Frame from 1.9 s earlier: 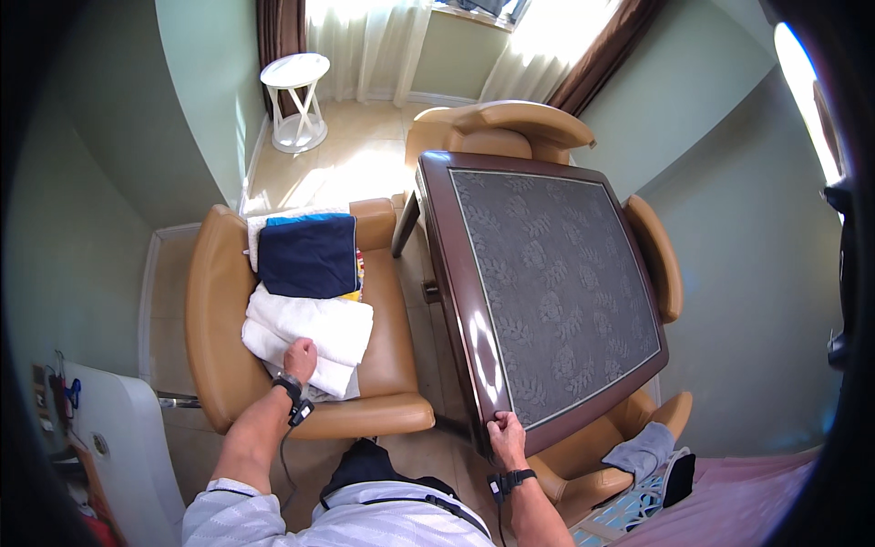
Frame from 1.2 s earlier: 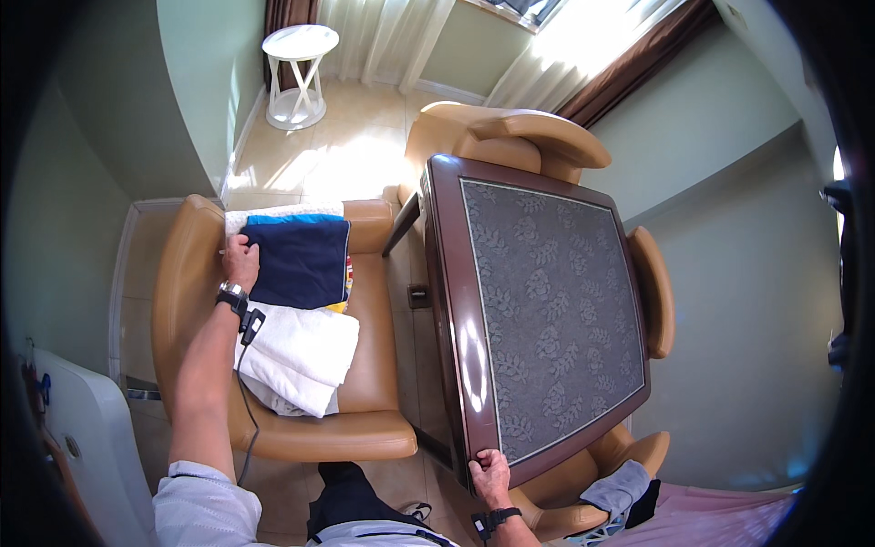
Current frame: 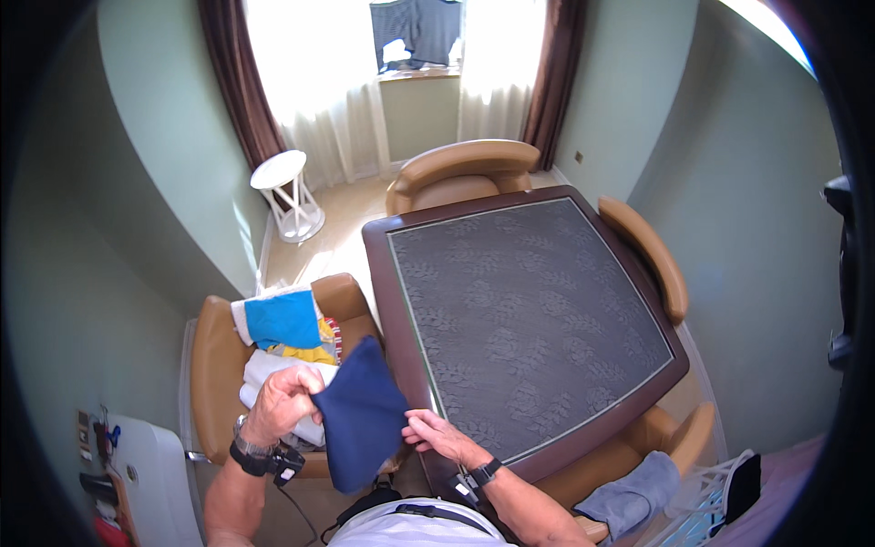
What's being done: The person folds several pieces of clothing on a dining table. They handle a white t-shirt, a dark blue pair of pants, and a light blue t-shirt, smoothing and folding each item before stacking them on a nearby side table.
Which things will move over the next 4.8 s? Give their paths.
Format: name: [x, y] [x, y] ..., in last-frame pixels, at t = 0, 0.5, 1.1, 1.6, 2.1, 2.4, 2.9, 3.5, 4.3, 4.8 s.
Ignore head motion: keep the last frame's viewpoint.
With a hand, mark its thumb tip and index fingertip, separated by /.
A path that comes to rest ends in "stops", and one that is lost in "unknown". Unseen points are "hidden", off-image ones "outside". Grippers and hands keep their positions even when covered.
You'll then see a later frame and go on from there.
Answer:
navy blue pants with white piping: [362, 410] [431, 414] [410, 418] [404, 412] [405, 319] [528, 282] [509, 365] [504, 365] [490, 348] [489, 355]
left hand: [316, 400]/[316, 399] [390, 421]/[405, 426] [377, 388]/[386, 390] [356, 393]/[363, 396] [320, 269]/[327, 264] [395, 214]/[402, 214] [425, 358]/[424, 351] [396, 340]/[389, 322] [390, 243]/[388, 238] [374, 295]/[355, 281]
right hand: [412, 422]/[408, 421] [443, 394]/[469, 371] [447, 405]/[456, 387] [453, 392]/[459, 401] [537, 316]/[538, 316] [630, 337]/[628, 335] [570, 419]/[568, 423] [574, 426]/[575, 428] stops

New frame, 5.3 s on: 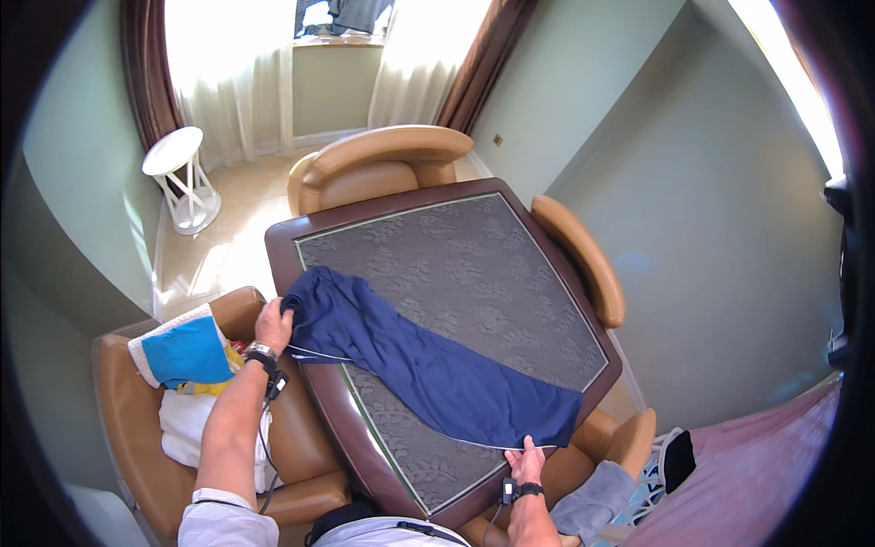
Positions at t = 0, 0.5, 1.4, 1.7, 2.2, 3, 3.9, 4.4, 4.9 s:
navy blue pants with white piping: [421, 369] [404, 370] [477, 344] [458, 352] [444, 359] [446, 379] [459, 377] [480, 384] [439, 394]
left hand: [289, 312]/[280, 300] [229, 274]/[237, 269] [260, 381]/[265, 365] [288, 430]/[293, 436] [249, 457]/[247, 451] [212, 498]/[195, 487] [226, 492]/[211, 483] [265, 510]/[263, 475] [284, 481]/[280, 466]
right hand: [527, 435]/[527, 436] [538, 418]/[536, 420] [589, 323]/[586, 332] [554, 355]/[563, 359] [530, 362]/[543, 358] [539, 355]/[550, 344] [564, 332]/[572, 327] [587, 346]/[602, 344] [454, 390]/[454, 381]

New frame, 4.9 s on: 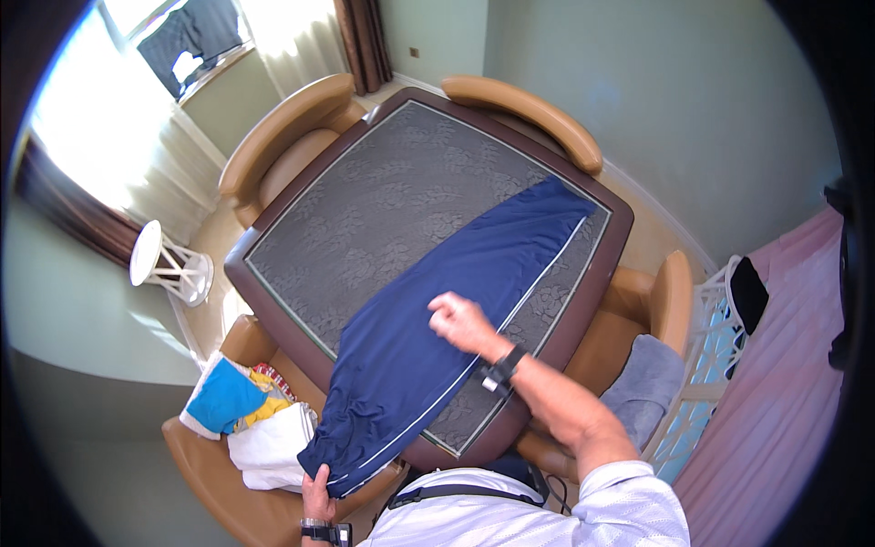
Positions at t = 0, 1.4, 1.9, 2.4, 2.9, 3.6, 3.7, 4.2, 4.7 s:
navy blue pants with white piping: [431, 325] [465, 291] [465, 286] [459, 289] [461, 284] [450, 317] [445, 319] [450, 311] [450, 311]
left hand: [326, 467]/[323, 454] [432, 338]/[405, 315] [391, 391]/[387, 384] [364, 360]/[351, 335] [361, 354]/[354, 345] [331, 381]/[325, 384] [327, 391]/[321, 393] [428, 386]/[418, 358] [437, 399]/[426, 364]
right hand: [435, 317]/[433, 307] [475, 348]/[450, 347] [463, 344]/[473, 346] [454, 368]/[467, 377] [417, 408]/[434, 412] [415, 447]/[424, 454] [414, 455]/[420, 461] [444, 357]/[448, 347] [484, 312]/[497, 284]

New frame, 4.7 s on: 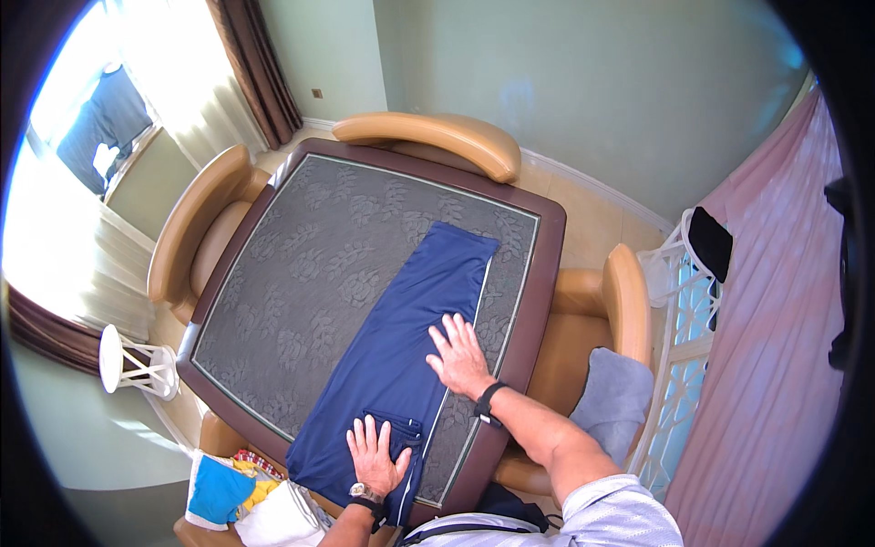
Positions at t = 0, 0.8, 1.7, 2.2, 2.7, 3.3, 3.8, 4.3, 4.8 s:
navy blue pants with white piping: [396, 362] [397, 362] [380, 402] [386, 404] [386, 401] [384, 402] [386, 399] [387, 401] [375, 401]
left hand: [407, 453]/[385, 424] [407, 462]/[385, 435] [415, 449]/[394, 422] [368, 381]/[364, 381] [374, 374]/[366, 364] [351, 370]/[346, 367] [371, 367]/[355, 361] [372, 383]/[356, 365] [444, 429]/[435, 396]
right hand: [429, 359]/[434, 328] [472, 253]/[486, 235] [415, 398]/[409, 385] [416, 392]/[408, 384] [420, 396]/[414, 387] [423, 404]/[413, 393] [424, 402]/[412, 394] [423, 390]/[422, 374] [449, 335]/[454, 322]

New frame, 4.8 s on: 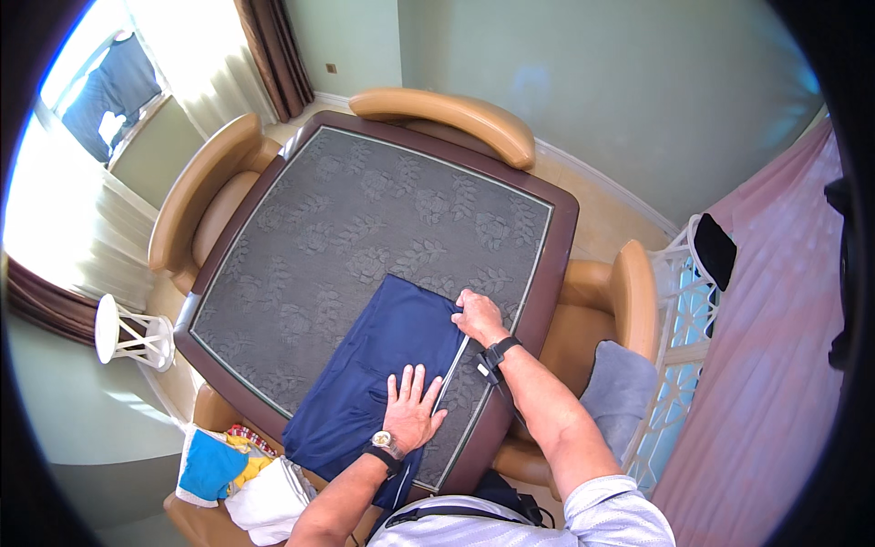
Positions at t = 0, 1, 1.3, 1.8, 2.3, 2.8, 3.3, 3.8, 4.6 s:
navy blue pants with white piping: [376, 380] [360, 425] [361, 425] [353, 429] stops
left hand: [444, 413]/[438, 379] [343, 444]/[347, 433] [325, 442]/[327, 430] [325, 455]/[302, 442] [404, 458]/[380, 434] [409, 463]/[386, 438] [383, 450]/[349, 427] [386, 446]/[352, 425] [319, 426]/[293, 409]
right hand: [455, 317]/[461, 304] [393, 482]/[388, 480] [387, 486]/[381, 480] [379, 442]/[375, 432] [390, 426]/[374, 402] [386, 416]/[371, 391] [351, 401]/[343, 368] [351, 403]/[341, 371] [376, 441]/[364, 417]

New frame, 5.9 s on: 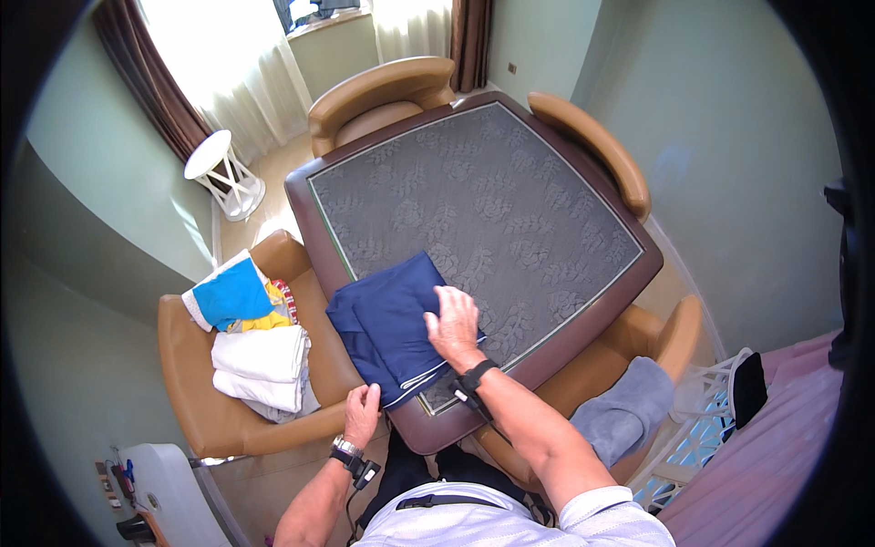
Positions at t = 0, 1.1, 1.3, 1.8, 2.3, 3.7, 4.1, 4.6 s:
navy blue pants with white piping: [396, 325] [387, 352] [360, 402] [300, 516] outside outside outside hidden
left hand: [376, 388]/[372, 389] [379, 396]/[383, 395] [349, 436]/[353, 425] [300, 538]/[304, 534] outside outside outside unknown
right hand: [427, 315]/[439, 287] [429, 336]/[430, 337] [391, 365]/[393, 364] [310, 487]/[326, 472] [247, 535]/[259, 531] outside outside unknown

